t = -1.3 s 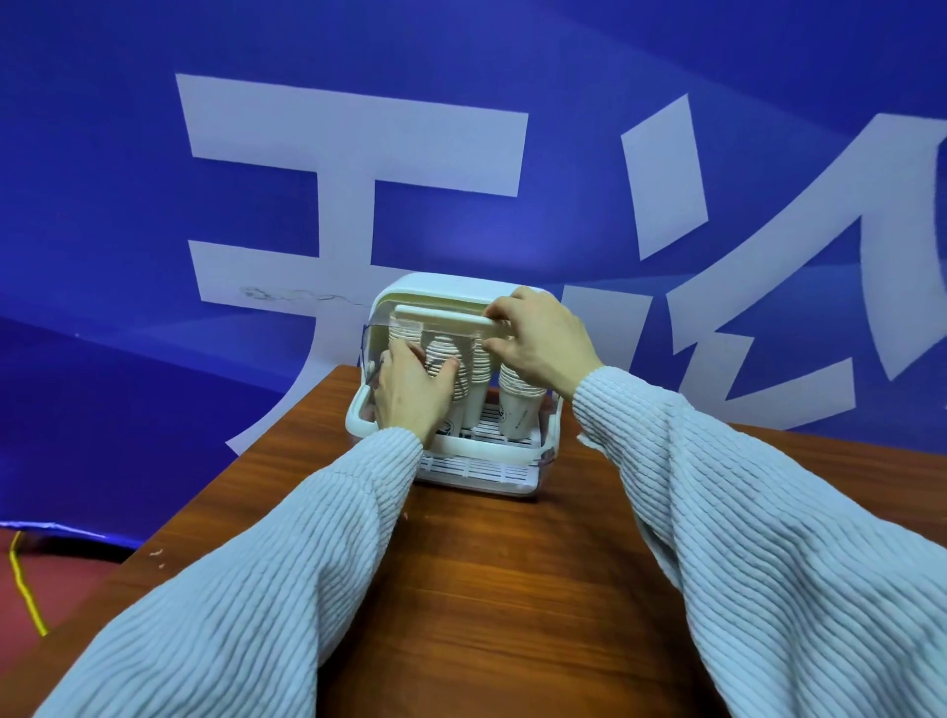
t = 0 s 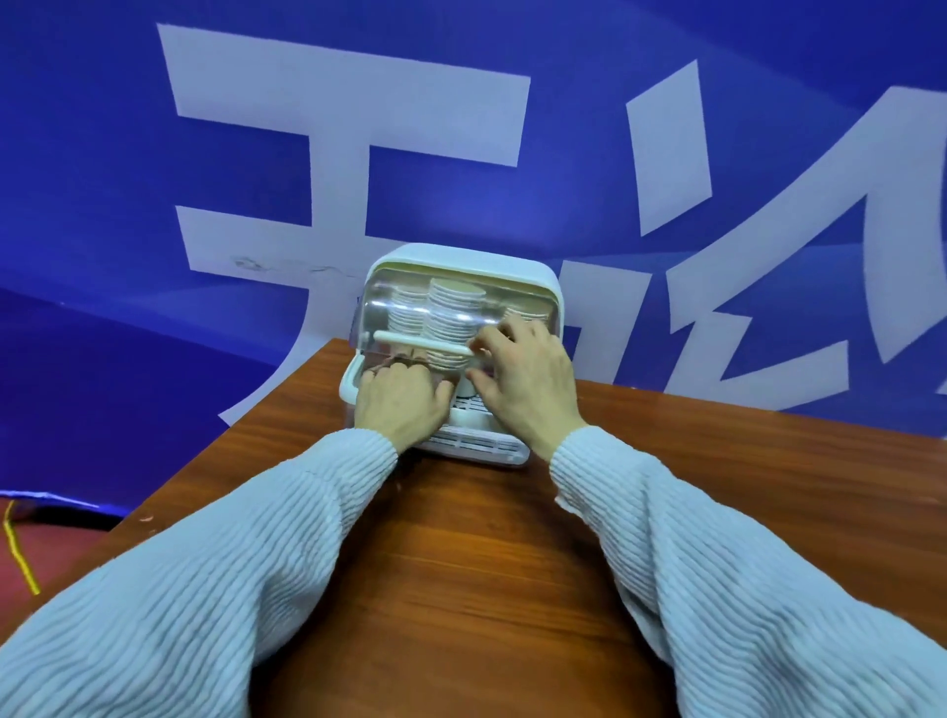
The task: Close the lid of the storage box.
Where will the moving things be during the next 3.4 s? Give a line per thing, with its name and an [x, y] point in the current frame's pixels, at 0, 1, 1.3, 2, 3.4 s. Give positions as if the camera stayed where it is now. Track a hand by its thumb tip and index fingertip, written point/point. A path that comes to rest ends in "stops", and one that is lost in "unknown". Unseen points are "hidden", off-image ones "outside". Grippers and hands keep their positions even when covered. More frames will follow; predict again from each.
clear storage box lid with white handle: [448, 315] [451, 344] [451, 340] [453, 345] [460, 344]
left hand: [442, 376]/[419, 388] [407, 392]/[411, 386] [405, 404]/[405, 389] [403, 364]/[408, 354] [406, 386]/[360, 364]
right hand: [474, 369]/[482, 350] [472, 423]/[475, 395] [473, 409]/[475, 399] [496, 405]/[493, 387] [503, 407]/[507, 400]

